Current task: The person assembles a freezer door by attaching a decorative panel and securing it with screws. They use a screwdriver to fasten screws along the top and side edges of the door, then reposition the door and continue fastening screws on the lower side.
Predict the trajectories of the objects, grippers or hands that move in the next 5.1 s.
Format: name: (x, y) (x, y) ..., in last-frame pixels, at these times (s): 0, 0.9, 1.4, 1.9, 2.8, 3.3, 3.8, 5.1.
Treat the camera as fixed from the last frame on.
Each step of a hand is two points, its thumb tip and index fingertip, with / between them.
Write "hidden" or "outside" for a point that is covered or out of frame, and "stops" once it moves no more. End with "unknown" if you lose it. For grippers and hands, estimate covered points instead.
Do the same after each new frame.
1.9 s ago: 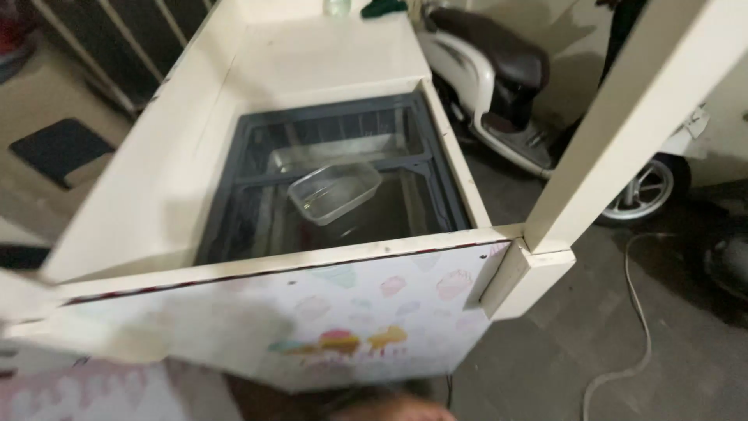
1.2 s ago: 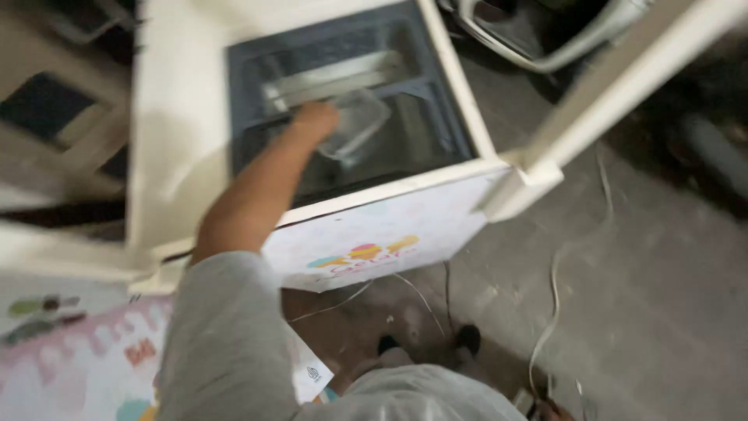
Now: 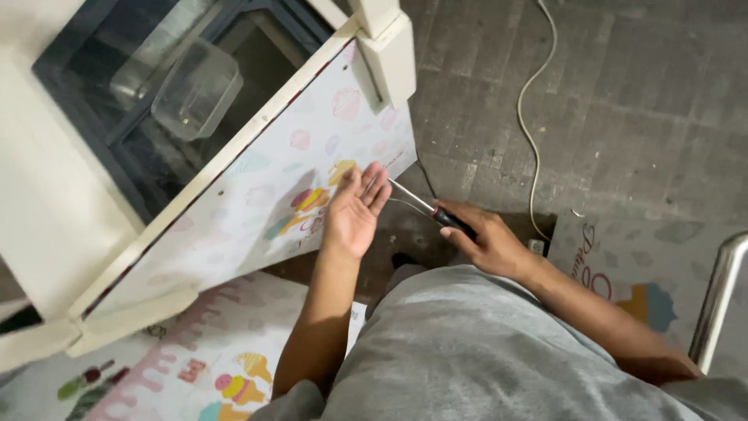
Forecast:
black-handled screwdriver: (437, 214) (447, 189) (445, 186) (449, 188) (449, 194) (447, 188) (442, 188) (449, 186)
small metal screw: (385, 177) (387, 157) (402, 153) (408, 149) hidden hidden hidden hidden
left hand: (356, 172)/(357, 169) (384, 156)/(384, 156) (399, 150)/(400, 149) (406, 148)/(405, 150) (412, 148)/(415, 145) (409, 148)/(413, 144) (411, 149)/(408, 149) (414, 152)/(416, 146)
right hand: (446, 229)/(437, 202) (456, 204)/(445, 189) (448, 199)/(443, 181) (452, 202)/(448, 182) (456, 202)/(449, 188) (455, 195)/(448, 184) (445, 203)/(445, 197) (458, 207)/(464, 193)

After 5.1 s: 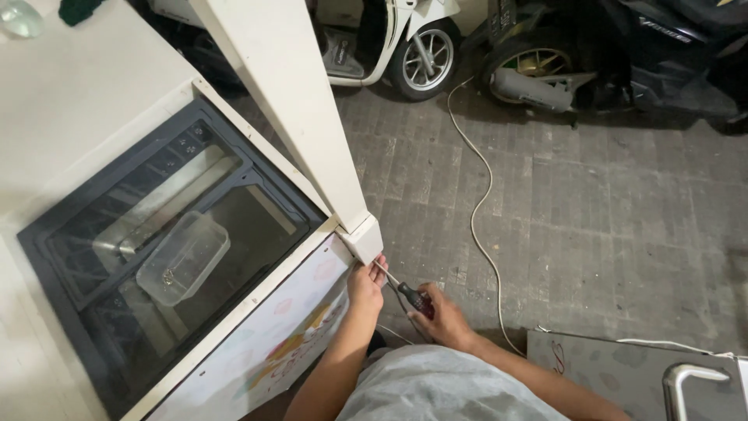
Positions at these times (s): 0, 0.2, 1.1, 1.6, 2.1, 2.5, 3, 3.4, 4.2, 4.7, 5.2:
black-handled screwdriver: (403, 288) (405, 285) (402, 277) (402, 276) (394, 279) (396, 272) (393, 285) (389, 285) (433, 331) (424, 339) (390, 332)
left hand: (368, 258)/(370, 251) (368, 256)/(370, 249) (364, 253)/(368, 248) (365, 251)/(368, 246) (360, 250)/(361, 246) (358, 240)/(359, 238) (360, 250)/(363, 245) (274, 354)/(293, 350) (172, 232)/(173, 233) (147, 242)/(148, 237) (238, 276)/(237, 273)
right hand: (414, 307)/(418, 293) (423, 291)/(413, 295) (415, 296)/(419, 297) (410, 292)/(407, 287) (406, 292)/(404, 289) (401, 288)/(402, 279) (401, 292)/(397, 294) (407, 284)/(390, 294) (442, 335)/(429, 337) (433, 344)/(420, 348) (397, 349)/(391, 335)

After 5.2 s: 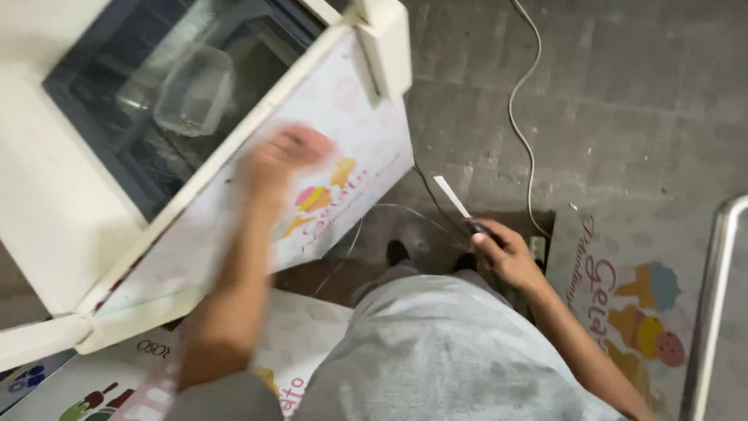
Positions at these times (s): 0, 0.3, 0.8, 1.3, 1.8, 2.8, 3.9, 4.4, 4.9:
black-handled screwdriver: (471, 223) (461, 240) (478, 230) (445, 192) (426, 160) (425, 155) stops
small metal screw: hidden (403, 212) (420, 202) (405, 165) (396, 142) (403, 126) (400, 128) (395, 130) (393, 132)
left hand: (322, 148)/(321, 145) (397, 211)/(398, 209) (416, 200)/(416, 198) (411, 162)/(412, 162) (395, 140)/(392, 140) (408, 141)/(410, 139) (408, 144)/(410, 145) (404, 145)/(401, 151) (402, 142)/(398, 150)
right hand: (478, 241)/(472, 227) (473, 259)/(465, 240) (489, 246)/(480, 231) (449, 199)/(448, 196) (429, 170)/(430, 162) (437, 156)/(434, 163) (446, 163)/(437, 167) (433, 168)/(438, 164) (445, 161)/(435, 166)

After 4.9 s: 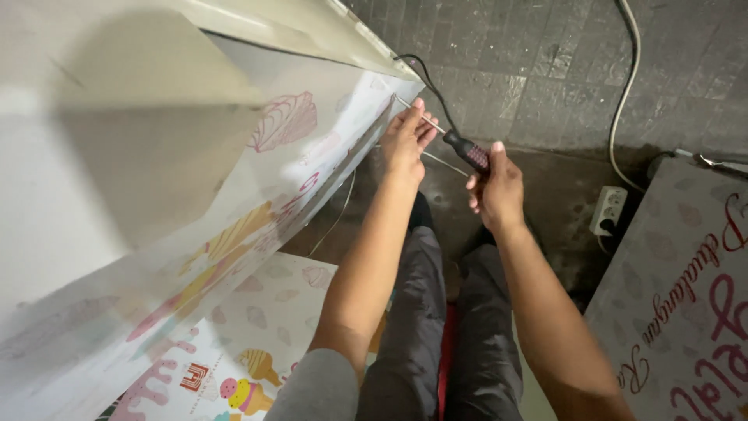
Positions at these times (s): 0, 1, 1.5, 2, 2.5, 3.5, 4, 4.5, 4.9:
black-handled screwdriver: (450, 137) (456, 138) (455, 137) (452, 138) (457, 144) hidden hidden hidden (680, 230)
left hand: (419, 101)/(416, 113) (420, 103)/(425, 105) (417, 100)/(421, 109) (410, 97)/(415, 105) (416, 97)/(421, 106) outside (52, 74)/(55, 68) (62, 101)/(66, 95) (85, 135)/(75, 119)
right hand: (499, 146)/(481, 152) (475, 164)/(486, 148) (496, 147)/(489, 171) (491, 154)/(473, 168) (496, 150)/(472, 179) unknown

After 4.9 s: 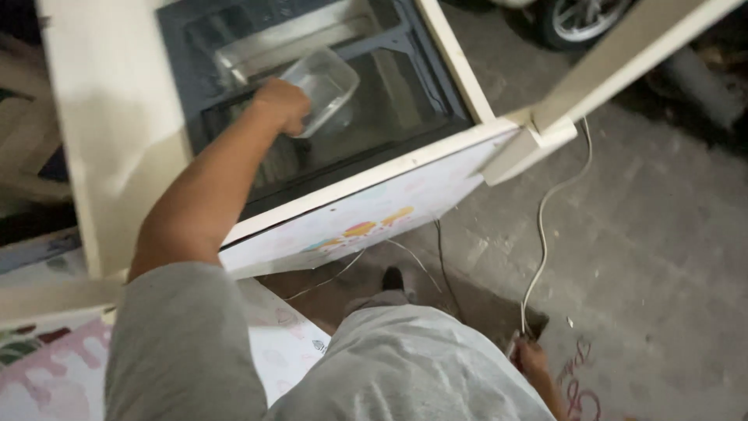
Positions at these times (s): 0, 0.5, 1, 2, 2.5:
black-handled screwdriver: (521, 337) (516, 363) (535, 304) (369, 327) (348, 329)
small metal screw: hidden hidden hidden (313, 286) (307, 258)
left hand: (290, 126)/(286, 116) (273, 105)/(271, 95) unknown
right hand: (517, 337)/(518, 353) (504, 370)/(504, 368) (530, 306)/(529, 317) (383, 346)/(377, 331) (354, 345)/(348, 335)

